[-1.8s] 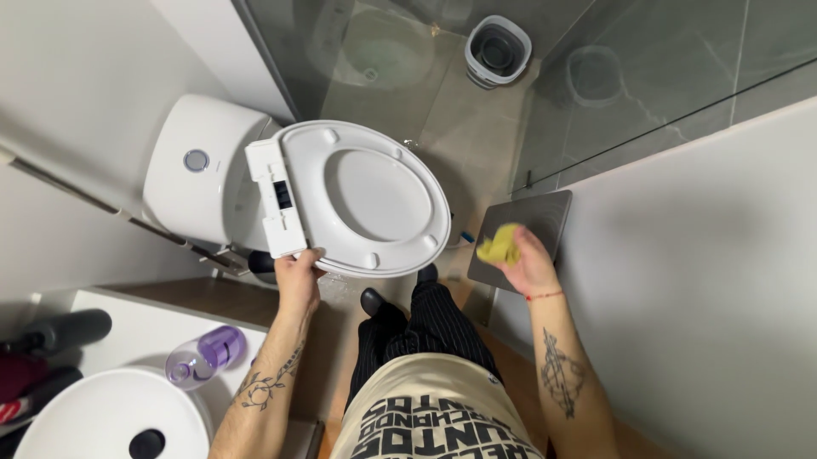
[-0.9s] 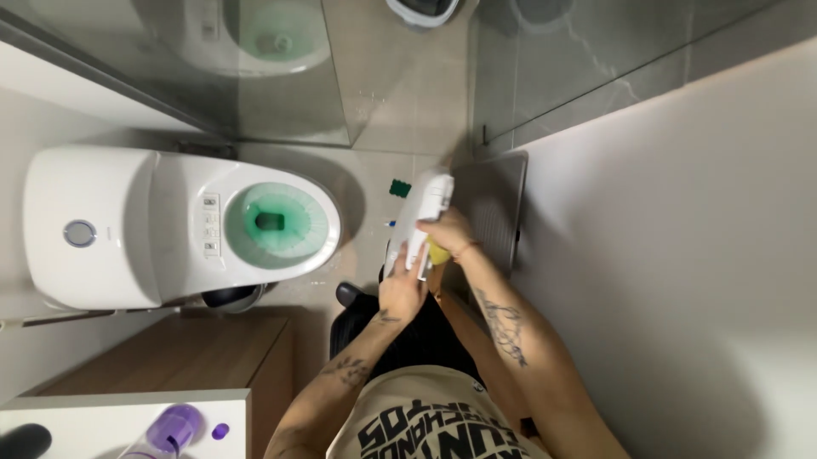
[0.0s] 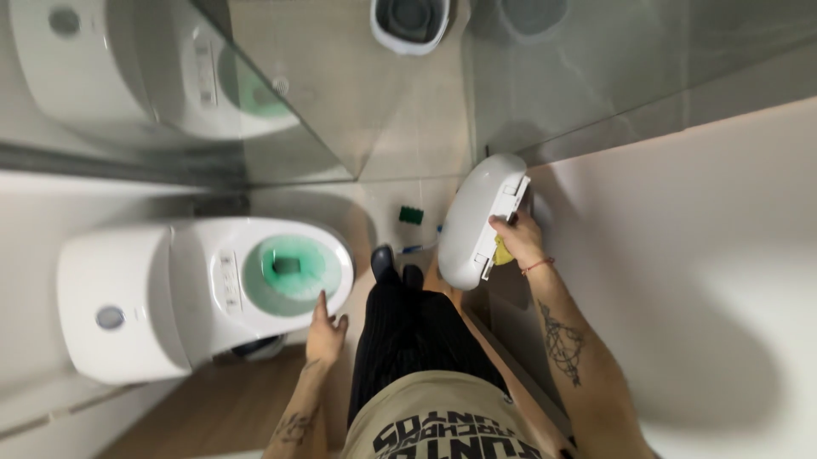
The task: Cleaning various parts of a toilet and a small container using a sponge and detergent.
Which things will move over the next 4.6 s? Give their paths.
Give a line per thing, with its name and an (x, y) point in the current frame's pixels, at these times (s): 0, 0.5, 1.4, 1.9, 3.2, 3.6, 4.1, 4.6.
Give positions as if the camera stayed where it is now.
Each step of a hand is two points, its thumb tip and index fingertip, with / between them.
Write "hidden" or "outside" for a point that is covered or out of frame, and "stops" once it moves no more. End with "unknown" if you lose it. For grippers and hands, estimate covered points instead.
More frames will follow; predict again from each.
white toilet seat with lid: (483, 221) (461, 152) (424, 88) (369, 6) outside stops
yellow cloth: (503, 250) (492, 178) (446, 41) outside hidden hidden (390, 3) (385, 8)
small grey plastic bowl: (410, 13) (410, 13) (410, 13) (410, 13) (410, 13) (410, 13) (410, 13) (436, 33)
left hand: (346, 316)/(319, 289) (322, 275)/(311, 256) (432, 90)/(426, 86) (422, 56)/(421, 53) (400, 12)/outside (398, 11)/outside outside (386, 4)/(383, 7)
right hand: (492, 218)/(498, 213) (482, 137)/(487, 133) (422, 24)/(433, 26) outside outside outside outside (443, 26)/(452, 28)

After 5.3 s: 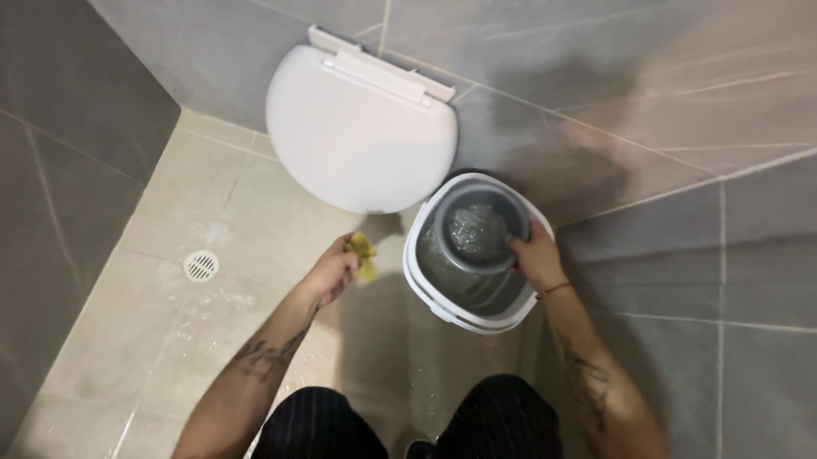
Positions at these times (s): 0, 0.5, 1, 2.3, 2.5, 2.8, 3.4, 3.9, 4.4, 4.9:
yellow cloth: (361, 255) (334, 253) (348, 266) (354, 266) (353, 261) (354, 263) (351, 264) (361, 265) (361, 250) (348, 262)
small grey plastic bowl: (481, 228) (375, 239) (361, 238) (354, 241) (352, 241) (349, 242) (338, 247) (313, 251) (357, 235) (471, 241)
left hand: (355, 264)/(359, 235) (341, 257)/(340, 246) (343, 250)/(349, 251) (343, 252)/(359, 244) (351, 260)/(359, 240) (350, 244)/(355, 249) (355, 252)/(352, 241) (348, 234)/(361, 229) (335, 239)/(354, 233) (331, 235)/(343, 251)
right hand: (510, 241)/(516, 224) (406, 236)/(413, 228) (393, 229)/(404, 221) (394, 232)/(401, 224) (393, 233)/(400, 222) (393, 232)/(400, 221) (389, 236)/(391, 228) (373, 243)/(380, 251) (423, 228)/(425, 226) (497, 251)/(502, 242)

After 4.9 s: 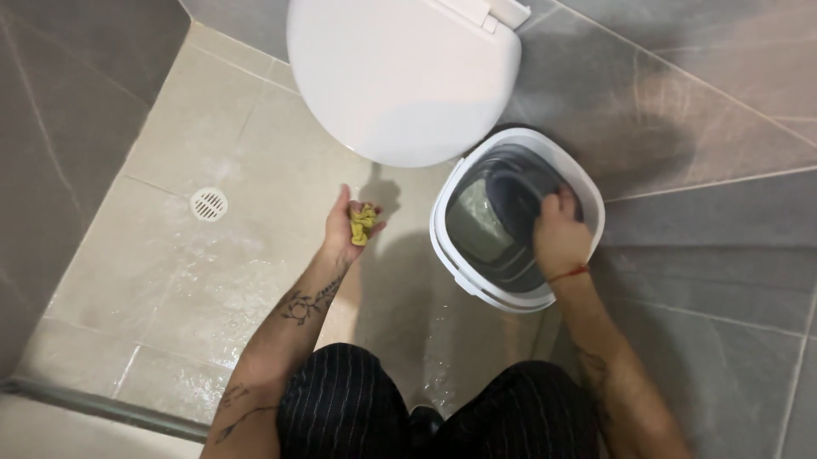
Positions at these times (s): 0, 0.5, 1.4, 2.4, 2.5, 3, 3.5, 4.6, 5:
yellow cloth: (363, 222) (361, 211) hidden (366, 217) (372, 216) (351, 212) (363, 225) (355, 230) (355, 255)
small grey plastic bowl: (523, 198) (554, 193) (363, 169) (497, 243) stops
left hand: (343, 189)/(357, 208) (370, 203)/(368, 193) (373, 193)/(374, 187) (360, 222)/(366, 198) (369, 222)/(369, 204) (340, 227)/(340, 207) (344, 217)/(349, 210) (350, 226)/(345, 202) (325, 196)/(368, 221)
right hand: (543, 215)/(550, 204) (585, 214)/(592, 202) (421, 185)/(424, 181) (433, 239)/(447, 224) (421, 235)/(426, 225) (371, 217)/(367, 197) (369, 218)/(367, 198) (384, 224)/(377, 215) (371, 235)/(353, 228)

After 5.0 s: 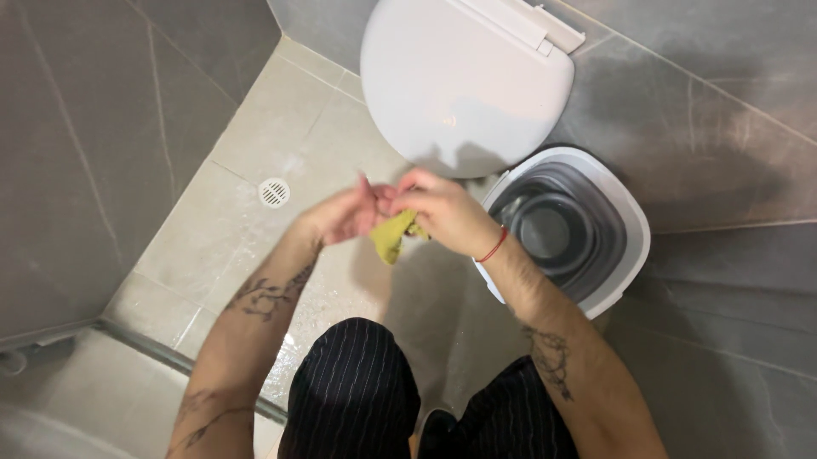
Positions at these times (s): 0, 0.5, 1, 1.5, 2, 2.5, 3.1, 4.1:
yellow cloth: (394, 233) (394, 257) (394, 252) (392, 248) (390, 244) (403, 229) (419, 211) outside
left hand: (369, 175)/(409, 202) (422, 250)/(420, 250) (419, 233)/(422, 244) (403, 235)/(401, 229) (409, 234)/(401, 239) (400, 211)/(397, 208) (400, 226)/(412, 204) unknown
right hand: (410, 215)/(394, 207) (430, 239)/(427, 224) (424, 246)/(411, 212) (413, 231)/(417, 227) (413, 232)/(407, 210) (409, 215)/(414, 213) (416, 222)/(419, 197) unknown

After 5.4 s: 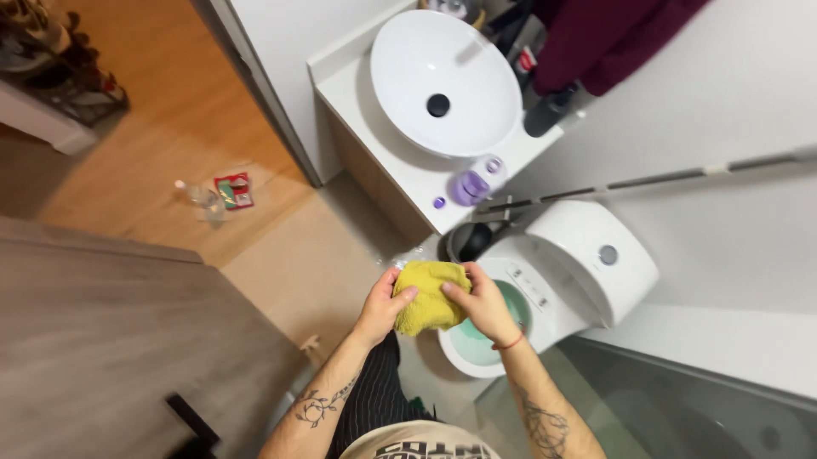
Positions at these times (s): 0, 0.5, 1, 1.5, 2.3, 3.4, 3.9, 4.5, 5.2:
yellow cloth: (430, 296) (428, 229) (456, 147) (487, 127) (484, 78) (515, 177) (503, 156) (498, 168) (494, 184)
clear bottle of purple detergent: (477, 182) (477, 182) (473, 173) (478, 176) (489, 181) (506, 223) (487, 228) (486, 230) (504, 226)
left hand: (416, 296)/(415, 282) (425, 220)/(432, 212) (460, 147)/(454, 143) (489, 145)/(493, 137) (494, 72)/(494, 72) (502, 159)/(518, 177) (503, 126)/(514, 144) (501, 140)/(511, 155) (498, 166)/(508, 180)
right hand: (445, 286)/(447, 275) (463, 231)/(472, 211) (458, 187)/(493, 168) (456, 172)/(470, 172) (504, 197)/(504, 181) (508, 228)/(548, 252) (497, 247)/(510, 248) (495, 253)/(514, 262) (495, 232)/(546, 252)

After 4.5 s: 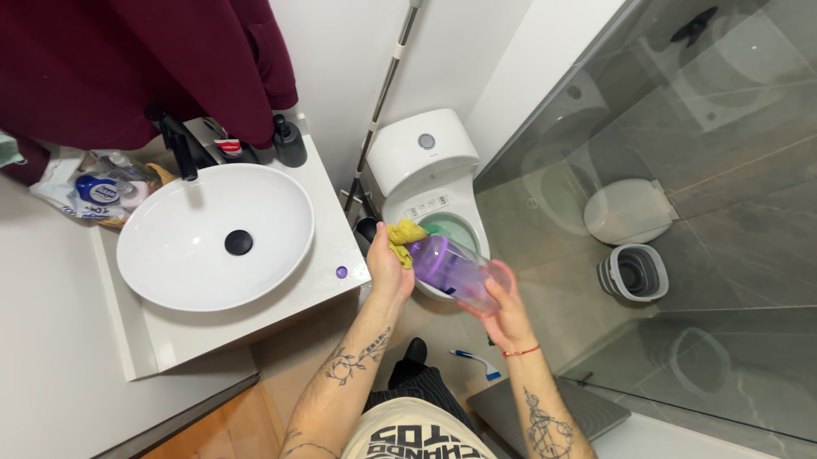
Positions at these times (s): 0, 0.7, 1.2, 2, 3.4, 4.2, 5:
yellow cloth: (405, 238) (413, 244) (418, 244) (335, 341) (450, 305) (487, 302) (523, 247)
clear bottle of purple detergent: (454, 272) (466, 262) (444, 284) (364, 223) (322, 214) stops
left hand: (378, 224)/(396, 221) (398, 233)/(413, 230) (401, 227)/(417, 231) (316, 327)/(332, 327) (437, 282)/(436, 276) (467, 291)/(463, 285) (416, 283)/(411, 277)
right hand: (491, 283)/(493, 262) (476, 277)/(508, 244) (461, 316)/(462, 274) (348, 245)/(370, 210) (470, 306)/(463, 295) (505, 293)/(490, 285) (529, 247)/(528, 242)

